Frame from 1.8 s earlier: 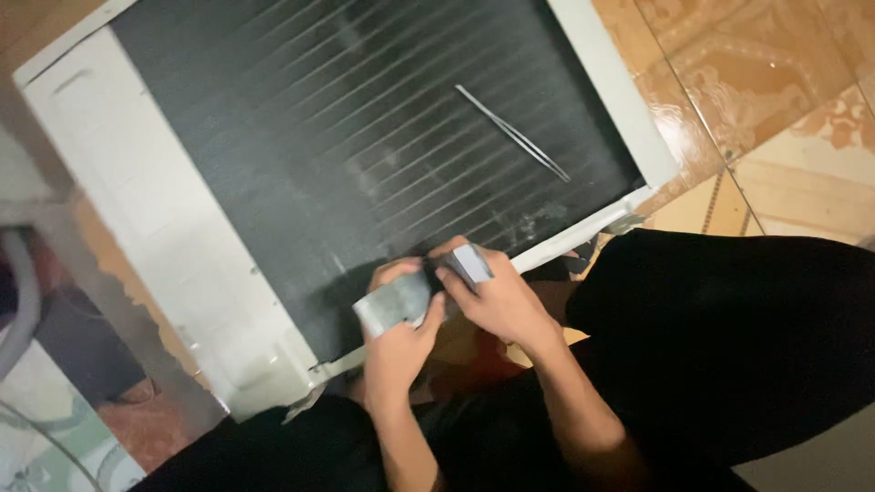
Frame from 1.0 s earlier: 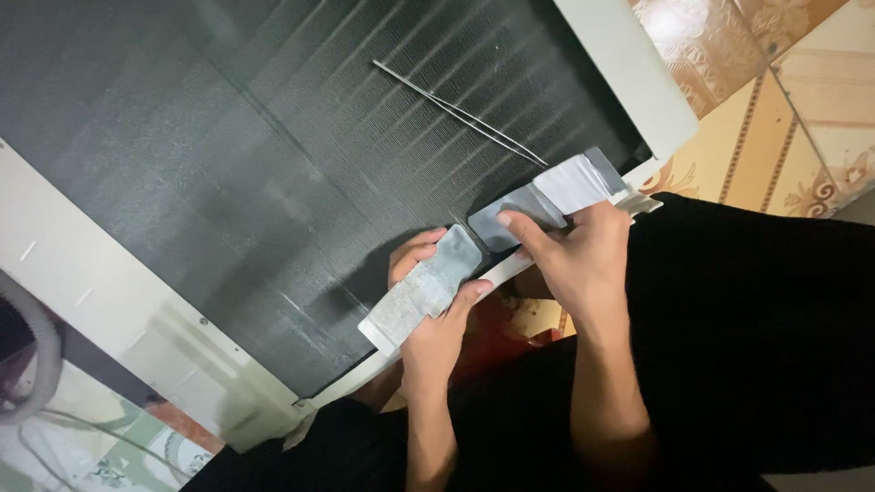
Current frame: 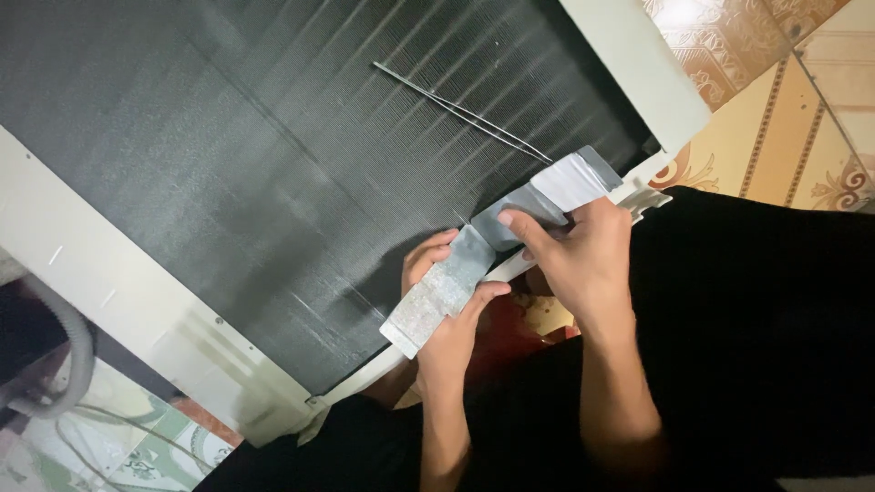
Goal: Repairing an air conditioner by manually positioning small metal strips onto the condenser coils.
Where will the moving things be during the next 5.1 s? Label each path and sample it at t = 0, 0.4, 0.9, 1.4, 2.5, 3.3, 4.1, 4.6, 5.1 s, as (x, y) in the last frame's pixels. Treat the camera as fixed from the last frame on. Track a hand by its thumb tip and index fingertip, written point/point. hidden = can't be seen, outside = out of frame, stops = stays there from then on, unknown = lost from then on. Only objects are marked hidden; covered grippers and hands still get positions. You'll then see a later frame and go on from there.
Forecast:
gray metal strip: (437, 290) (443, 291) (440, 287) (444, 292) (455, 293) (453, 289) (449, 288) stops
left hand: (516, 287)/(452, 251) (521, 285)/(457, 254) (515, 275)/(455, 246) (516, 275)/(464, 245) (523, 283)/(473, 236) (463, 262)/(475, 232) (459, 264)/(473, 239) stops
right hand: (507, 215)/(544, 223) (507, 217)/(543, 228) (505, 212)/(539, 233) (502, 218)/(553, 233) (504, 216)/(557, 230) (495, 213)/(550, 244) (512, 208)/(547, 196) (498, 216)/(533, 205) (507, 210)/(540, 196)

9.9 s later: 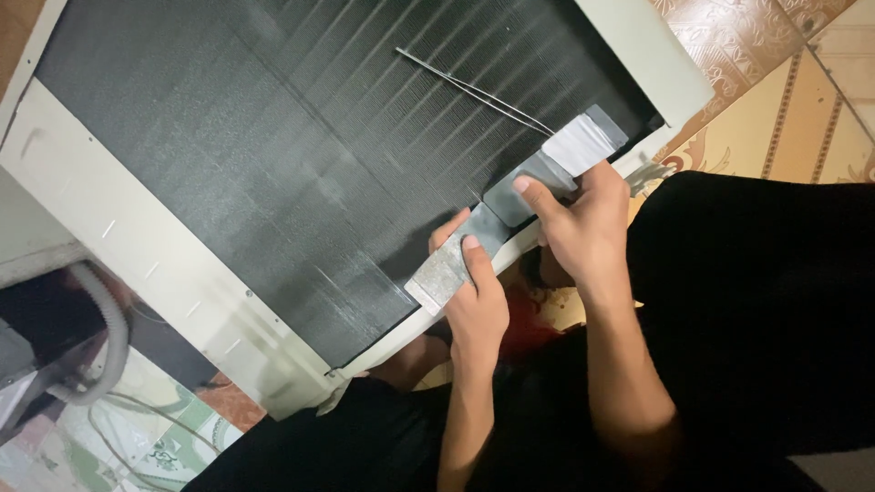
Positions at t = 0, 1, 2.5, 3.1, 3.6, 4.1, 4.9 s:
gray metal strip: (457, 258) (459, 262) (250, 387) (272, 370) (278, 362) (275, 365) (272, 377)
metal strip with white label: (555, 165) (546, 177) (354, 289) (370, 300) (365, 304) (356, 308) (336, 332)
left hand: (468, 239)/(473, 214) (470, 241)/(477, 221) (255, 366)/(255, 350) (280, 357)/(277, 340) (289, 352)/(282, 334) (286, 354)/(277, 339) (286, 366)/(272, 355)
right hand: (526, 179)/(550, 173) (506, 192)/(541, 188) (355, 280)/(347, 269) (373, 292)/(361, 287) (372, 300)/(358, 293) (356, 300)/(348, 298) (331, 330)/(326, 325)

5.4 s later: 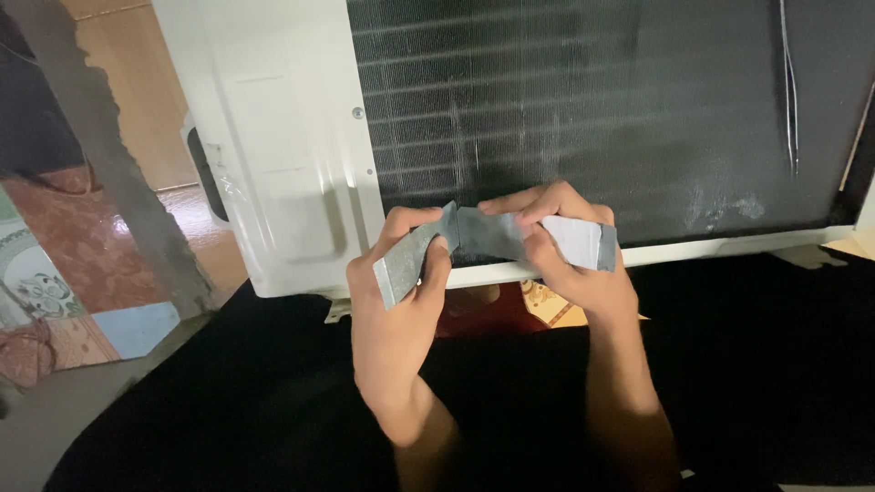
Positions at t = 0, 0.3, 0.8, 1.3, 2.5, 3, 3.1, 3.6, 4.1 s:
gray metal strip: (414, 254) (417, 259) (421, 260) (421, 262) (445, 268) (438, 261) (435, 258) (388, 273) (434, 225)
metal strip with white label: (537, 238) (536, 240) (535, 244) (533, 246) (538, 248) (537, 245) (534, 244) (706, 196) (628, 195)
left hand: (446, 249)/(440, 227) (447, 252)/(441, 235) (450, 257)/(444, 237) (449, 256)/(444, 237) (460, 268)/(457, 243) (453, 246)/(465, 228) (450, 244)/(462, 228) (413, 246)/(388, 230) (463, 204)/(448, 197)
right hand: (525, 233)/(525, 228) (523, 238)/(525, 230) (523, 246)/(521, 238) (525, 248)/(520, 238) (525, 247)/(523, 238) (523, 226)/(515, 233) (522, 223)/(515, 229) (671, 193)/(733, 174) (587, 192)/(634, 168)

